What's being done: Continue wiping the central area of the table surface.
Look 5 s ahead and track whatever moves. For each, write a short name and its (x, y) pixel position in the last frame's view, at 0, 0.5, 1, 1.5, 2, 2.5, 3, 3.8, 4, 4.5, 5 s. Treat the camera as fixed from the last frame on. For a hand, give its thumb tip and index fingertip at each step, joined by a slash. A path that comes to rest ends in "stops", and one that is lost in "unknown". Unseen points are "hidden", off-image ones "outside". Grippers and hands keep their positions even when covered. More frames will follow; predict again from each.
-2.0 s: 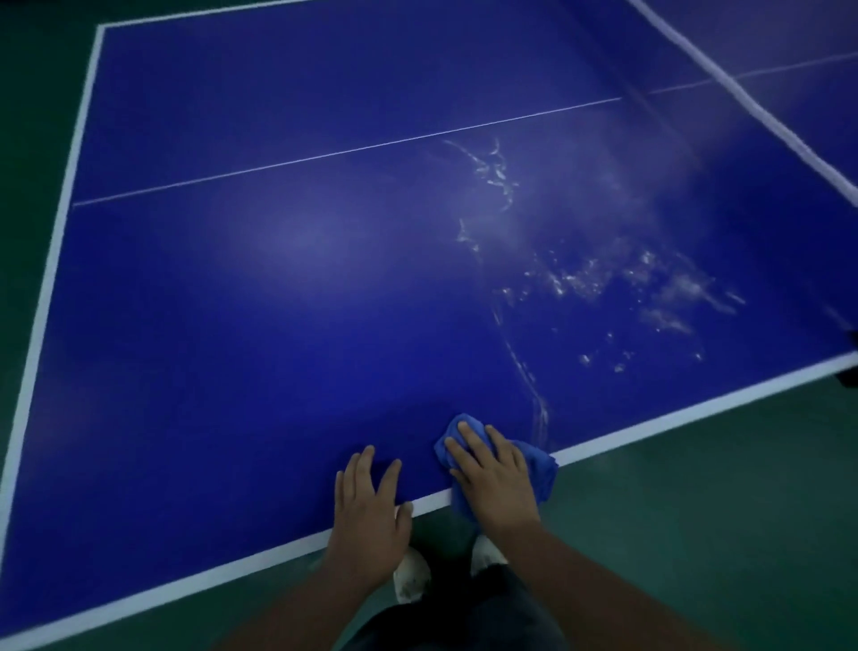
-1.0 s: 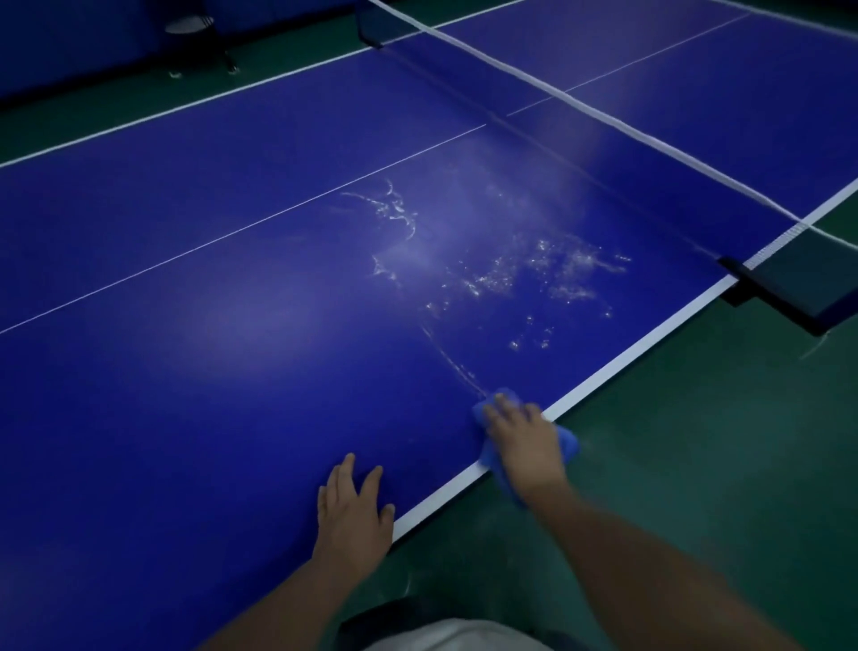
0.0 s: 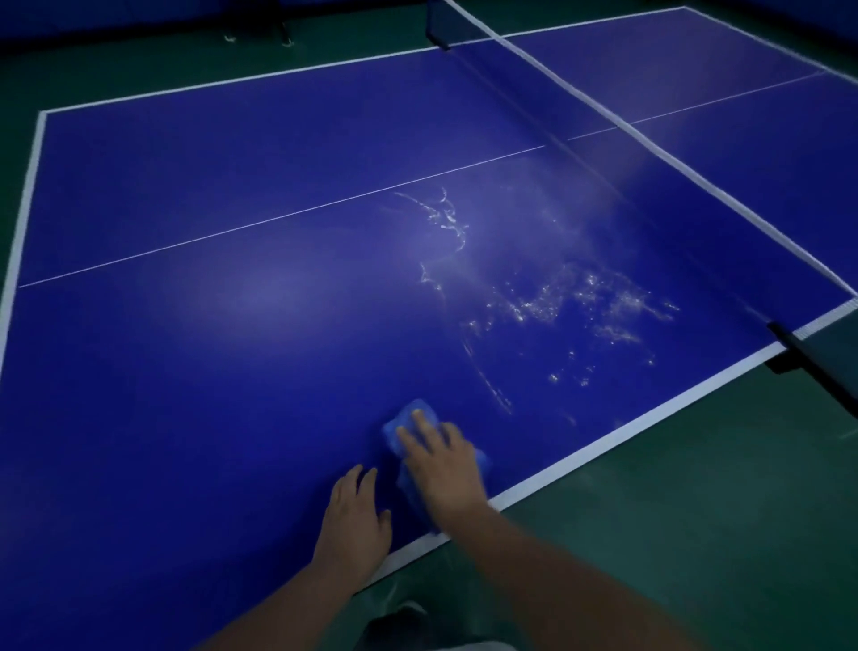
blue cleaning cloth: (430, 459) (640, 455) (398, 454) (622, 458) (717, 548) (733, 596) (736, 585) (631, 589) (614, 569) (552, 569) (510, 571)
left hand: (385, 499)/(370, 460) (386, 506)/(371, 467) (362, 525)/(347, 482) (410, 544)/(398, 501) (667, 468)/(652, 468) (731, 558)/(733, 554) (716, 550)/(706, 542) (613, 551)/(595, 533) (536, 540)/(485, 498) (523, 488)/(522, 499) (478, 530)/(425, 475)
right hand: (415, 484)/(410, 449) (632, 426)/(639, 427) (378, 464)/(364, 419) (612, 438)/(616, 425) (725, 520)/(718, 506) (727, 613)/(737, 530) (755, 589)/(738, 555) (647, 577)/(637, 501) (650, 551)/(616, 497) (667, 452)/(559, 494) (542, 545)/(552, 464)

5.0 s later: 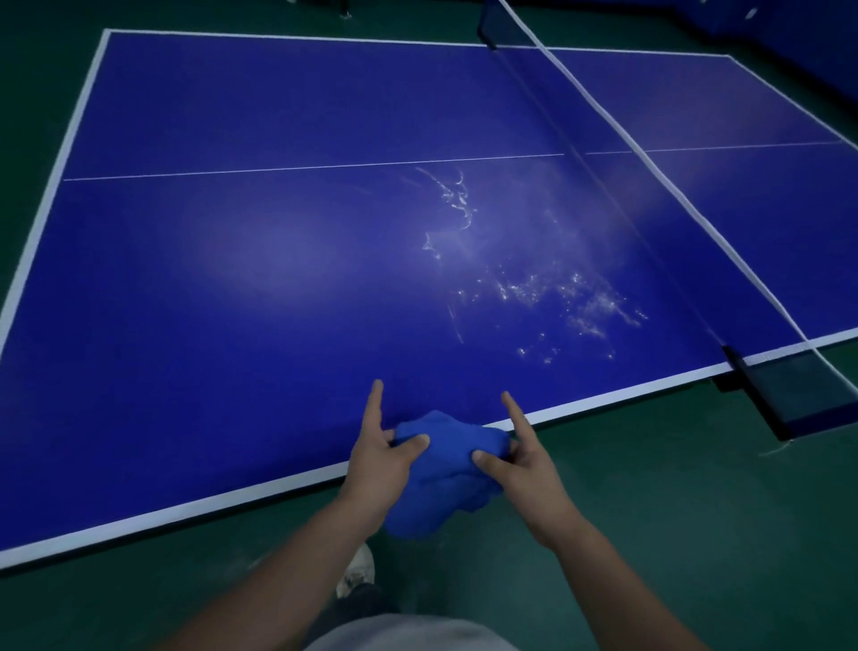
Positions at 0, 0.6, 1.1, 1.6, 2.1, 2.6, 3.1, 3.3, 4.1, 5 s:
blue cleaning cloth: (444, 470) (406, 467) (368, 424) (392, 418) (433, 385) (446, 345) (448, 268) (418, 268) (466, 227) (427, 182)
left hand: (425, 434)/(391, 385) (379, 451)/(370, 457) (302, 435)/(295, 411) (328, 403)/(326, 380) (377, 362)/(365, 348) (388, 317)/(373, 306) (388, 286)/(368, 277) (381, 285)/(362, 277) (394, 248)/(372, 237) (398, 218)/(372, 206)
right hand: (474, 455)/(497, 395) (424, 465)/(440, 449) (317, 431)/(322, 412) (351, 429)/(360, 395) (399, 404)/(393, 377) (417, 358)/(408, 339) (428, 259)/(429, 251) (394, 269)/(390, 261) (440, 221)/(444, 215) (404, 179)/(403, 175)

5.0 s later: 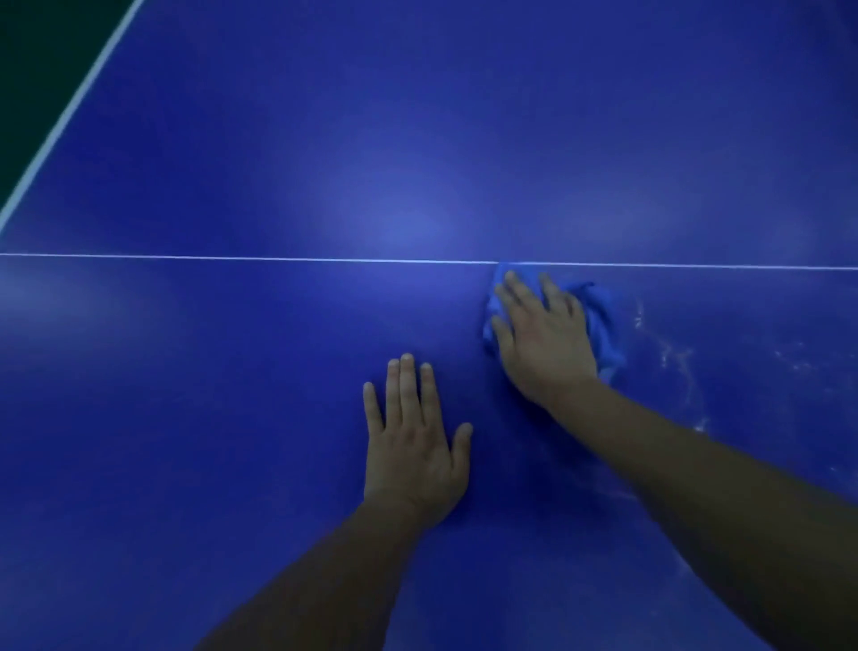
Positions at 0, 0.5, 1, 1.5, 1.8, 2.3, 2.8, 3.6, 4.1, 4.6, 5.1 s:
blue cleaning cloth: (551, 325) (541, 320) (655, 338) (669, 322) (515, 378) (374, 326) (530, 373) outside outside outside outside
left hand: (458, 423)/(416, 372) (391, 448)/(359, 402) (455, 455)/(411, 403) (456, 455)/(414, 403) (429, 472)/(387, 417) (295, 632)/(264, 579) outside/(288, 638) outside outside outside outside
right hand: (499, 317)/(504, 290) (491, 302)/(500, 279) (607, 308)/(622, 284) (614, 296)/(627, 274) (468, 396)/(453, 358) (318, 355)/(321, 312) (474, 378)/(475, 337) outside outside outside outside

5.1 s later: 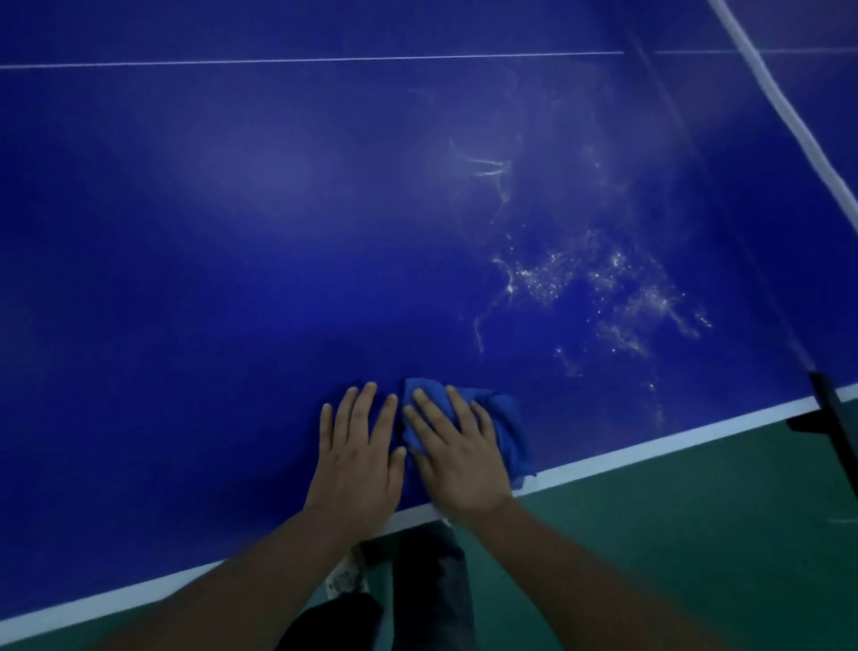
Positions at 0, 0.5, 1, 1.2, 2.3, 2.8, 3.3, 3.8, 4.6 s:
blue cleaning cloth: (466, 434) (485, 338) (469, 293) (466, 170) (487, 116) (483, 105) (553, 111) (554, 108) (447, 173)
left hand: (397, 448)/(384, 405) (423, 359)/(407, 324) (406, 299)/(380, 279) (398, 289)/(368, 263) (410, 220)/(385, 195) (415, 212)/(389, 188) (430, 201)/(406, 179) (441, 202)/(416, 179) (424, 240)/(396, 217)
right hand: (412, 451)/(409, 410) (452, 374)/(431, 348) (442, 331)/(415, 308) (430, 176)/(421, 163) (454, 99)/(461, 85) (451, 84)/(457, 73) (526, 88)/(534, 76) (528, 90)/(535, 78) (434, 199)/(409, 191)

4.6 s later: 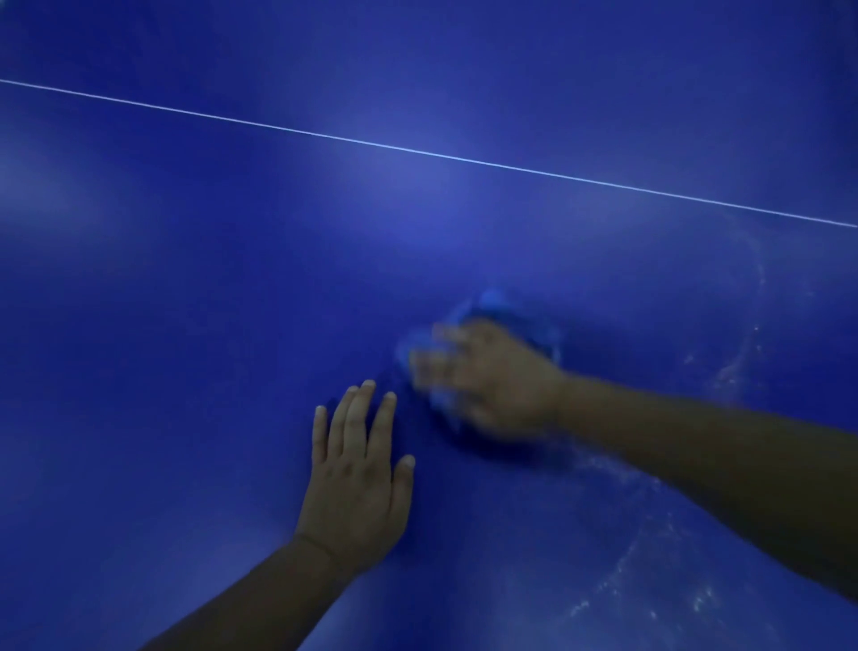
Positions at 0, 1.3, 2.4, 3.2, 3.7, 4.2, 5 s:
blue cleaning cloth: (483, 358) (526, 536) outside outside (386, 488) outside outside
left hand: (404, 455)/(386, 400) (336, 625)/(341, 546) outside outside/(300, 587) (254, 585)/(268, 507) outside/(317, 596) outside/(297, 636)
right hand: (447, 391)/(423, 364) (470, 576)/(446, 527) outside outside (328, 483)/(342, 436) outside outside

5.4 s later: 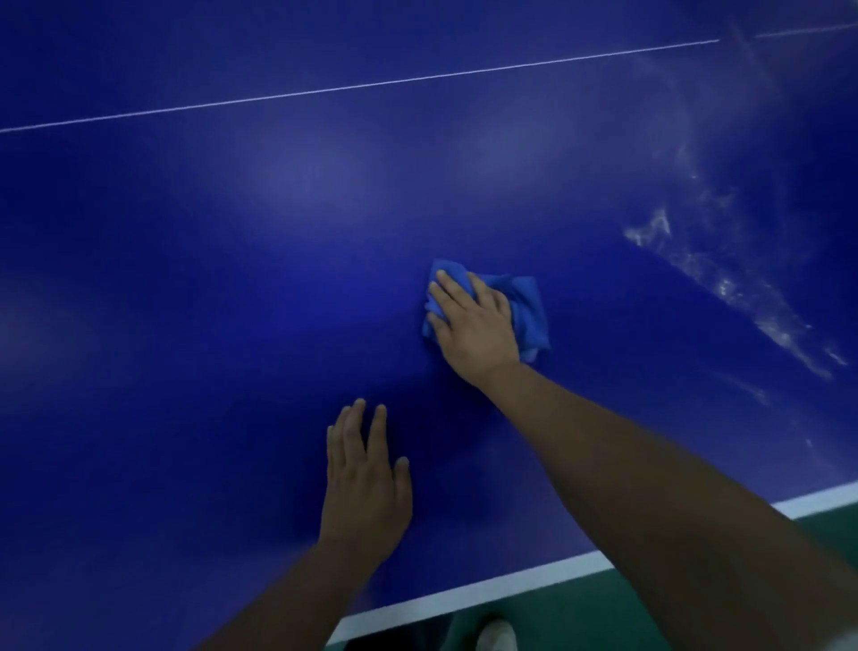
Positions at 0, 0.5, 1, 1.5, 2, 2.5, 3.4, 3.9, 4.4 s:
blue cleaning cloth: (488, 311) (524, 484) (839, 525) (750, 423) outside outside outside (811, 399) (685, 419)
left hand: (400, 454)/(377, 413) (449, 490)/(433, 439) (574, 523)/(563, 465) (643, 493)/(644, 438) outside outside outside (674, 408)/(648, 373) (595, 408)/(570, 380)
right hand: (434, 317)/(433, 285) (476, 515)/(464, 474) (824, 478)/(848, 465) (706, 397)/(718, 366) outside outside outside (785, 443)/(782, 414) (628, 414)/(613, 377)

